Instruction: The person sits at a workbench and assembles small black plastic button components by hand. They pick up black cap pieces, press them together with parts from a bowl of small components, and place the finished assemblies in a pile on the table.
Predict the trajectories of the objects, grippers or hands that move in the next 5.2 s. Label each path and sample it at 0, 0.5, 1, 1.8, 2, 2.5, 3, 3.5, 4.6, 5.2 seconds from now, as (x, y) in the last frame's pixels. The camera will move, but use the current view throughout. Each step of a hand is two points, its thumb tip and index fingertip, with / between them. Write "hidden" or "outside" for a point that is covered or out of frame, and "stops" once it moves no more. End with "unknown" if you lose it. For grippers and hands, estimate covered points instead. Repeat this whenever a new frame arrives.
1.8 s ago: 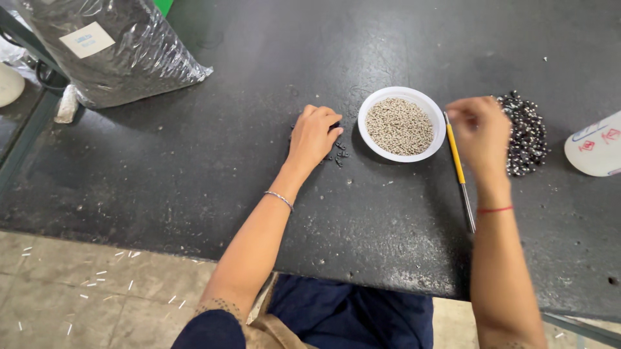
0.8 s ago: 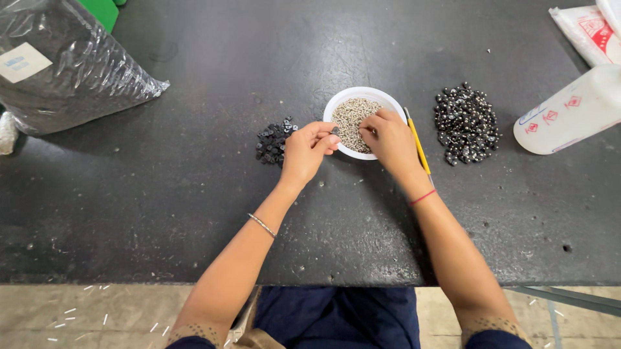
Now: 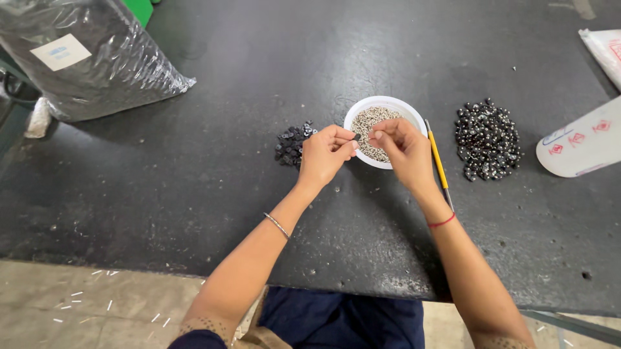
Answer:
small black plastic cap: (357, 137) (358, 138) (363, 142) (369, 146) (364, 133) (348, 125) (357, 134) (363, 139) stops
left hand: (354, 142)/(352, 136) (354, 142)/(353, 137) (359, 147)/(358, 141) (364, 151)/(364, 145) (359, 141)/(358, 134) (349, 130)/(351, 124) (356, 141)/(356, 131) (360, 145)/(358, 138) stops
right hand: (379, 134)/(376, 129) (373, 140)/(372, 136) (368, 147)/(371, 141) (372, 146)/(375, 142) (383, 135)/(382, 127) (374, 146)/(373, 137) (377, 139)/(378, 133) (368, 144)/(372, 140) (375, 138)/(374, 131) (372, 142)/(374, 139)

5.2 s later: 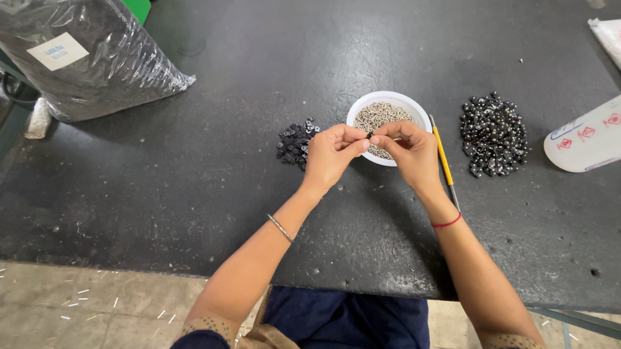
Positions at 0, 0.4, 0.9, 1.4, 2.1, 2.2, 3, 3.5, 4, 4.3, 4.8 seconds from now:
small black plastic cap: (370, 136) (370, 139) (372, 144) (366, 145) (369, 150) (370, 150) (372, 148) hidden hidden hidden hidden
left hand: (366, 142)/(364, 136) (368, 145)/(365, 140) (368, 148)/(367, 144) (362, 151)/(361, 146) (369, 152)/(367, 148) (369, 152)/(367, 149) (368, 152)/(366, 150) (339, 123)/(339, 111) (303, 103)/(302, 95) (298, 102)/(298, 98) (310, 119)/(309, 119)
right hand: (375, 139)/(377, 135) (377, 141)/(379, 136) (376, 144)/(373, 138) (372, 148)/(368, 141) (374, 148)/(376, 144) (372, 147)/(375, 145) (374, 145)/(377, 144) (458, 108)/(459, 107) (490, 127)/(494, 122) (486, 117)/(486, 110) (417, 120)/(415, 114)

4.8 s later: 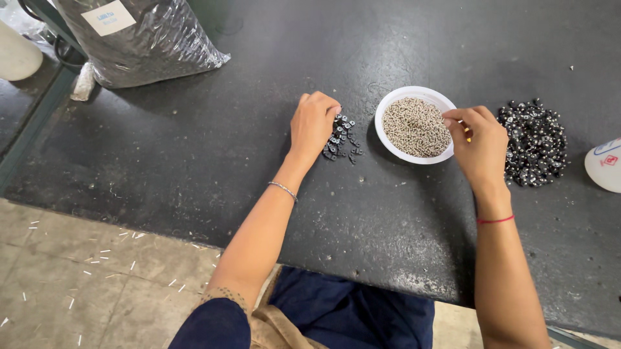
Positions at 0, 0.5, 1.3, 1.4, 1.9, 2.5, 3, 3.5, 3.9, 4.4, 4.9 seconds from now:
small black plastic cap: hidden hidden (363, 109) (371, 116) (388, 128) (391, 128) (393, 128) (396, 133) (398, 136) (402, 137) (377, 113)
left hand: (338, 108)/(337, 109) (342, 125)/(339, 122) (359, 112)/(356, 105) (367, 120)/(367, 108) (384, 133)/(385, 124) (387, 135)/(386, 128) (388, 133)/(388, 126) (392, 137)/(392, 131) (391, 141)/(392, 134) (397, 141)/(399, 134) (377, 116)/(375, 111)
right hand: (449, 120)/(447, 114) (428, 133)/(428, 123) (415, 140)/(415, 132) (410, 143)/(411, 133) (417, 132)/(417, 128) (411, 131)/(413, 122) (410, 131)/(410, 129) (403, 135)/(404, 131) (404, 138)/(408, 128) (406, 137)/(407, 132) (404, 143)/(406, 129)

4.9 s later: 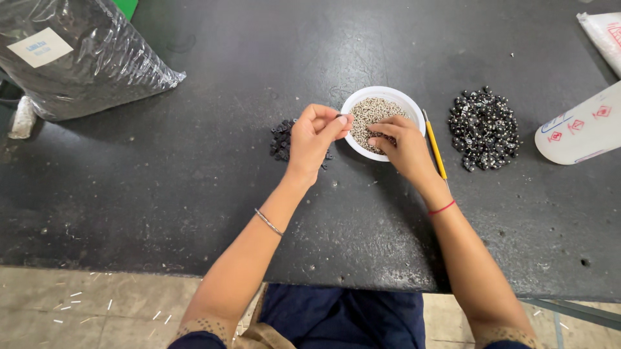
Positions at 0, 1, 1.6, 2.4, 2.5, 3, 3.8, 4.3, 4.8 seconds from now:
small black plastic cap: (340, 116) (357, 128) (359, 132) (364, 141) (364, 142) hidden hidden hidden hidden
tiny silver metal pin: hidden (376, 126) (363, 134) hidden hidden hidden hidden hidden hidden
left hand: (340, 119)/(338, 115) (355, 135)/(354, 128) (356, 138)/(355, 133) (360, 146)/(359, 141) (360, 146)/(358, 142) (322, 112)/(321, 102) (298, 105)/(297, 103) (315, 133)/(315, 129) (322, 139)/(316, 135)
right hand: (370, 142)/(370, 128) (384, 127)/(380, 122) (367, 137)/(367, 132) (368, 141)/(367, 136) (368, 142)/(368, 139) (493, 104)/(495, 97) (462, 107)/(460, 100) (413, 115)/(410, 108) (408, 117)/(403, 111)

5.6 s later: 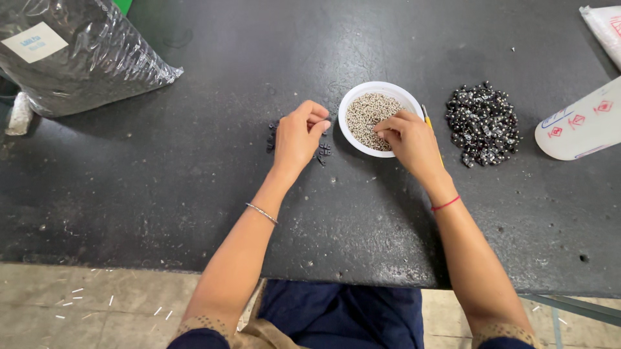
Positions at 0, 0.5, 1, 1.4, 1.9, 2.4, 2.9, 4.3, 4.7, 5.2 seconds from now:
small black plastic cap: (328, 119) (349, 125) (358, 127) (363, 130) (363, 134) (364, 136) (365, 136) (344, 110) stops
tiny silver metal pin: hidden (377, 119) (365, 129) (366, 132) hidden hidden hidden hidden hidden hidden
left hand: (326, 122)/(322, 114) (346, 132)/(347, 120) (354, 133)/(352, 127) (360, 136)/(356, 131) (359, 138)/(358, 133) (359, 138)/(360, 134) (360, 138)/(360, 134) (342, 116)/(345, 111) (340, 115)/(342, 109) (342, 116)/(348, 110)
right hand: (381, 134)/(378, 129) (385, 119)/(381, 118) (370, 130)/(368, 124) (370, 131)/(371, 127) (369, 134)/(368, 128) (370, 137)/(371, 133) (369, 134)/(371, 131) (381, 122)/(382, 116) (380, 135)/(378, 127) (379, 133)/(379, 131)

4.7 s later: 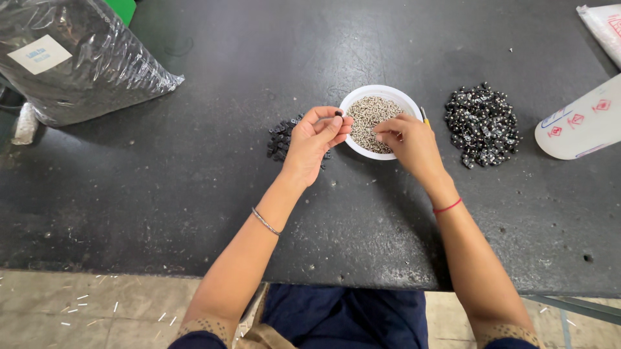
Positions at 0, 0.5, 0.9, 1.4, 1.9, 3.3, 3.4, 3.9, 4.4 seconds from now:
small black plastic cap: (339, 113) (341, 115) (342, 116) (341, 116) (340, 114) (343, 116) (347, 119) (361, 129) (364, 134)
tiny silver metal pin: hidden hidden hidden hidden (383, 119) (379, 118) (374, 119) (365, 130) hidden
left hand: (338, 119)/(341, 113) (340, 120)/(346, 113) (341, 122)/(347, 116) (339, 120)/(347, 118) (338, 118)/(346, 117) (340, 120)/(343, 117) (344, 123)/(347, 117) (356, 134)/(355, 129) (358, 138)/(358, 132)
right hand: (379, 138)/(377, 130) (378, 136)/(377, 134) (370, 136)/(370, 130) (395, 119)/(399, 118) (388, 119)/(384, 118) (384, 118)/(382, 112) (382, 119)/(380, 111) (368, 133)/(371, 127) (368, 135)/(372, 128)

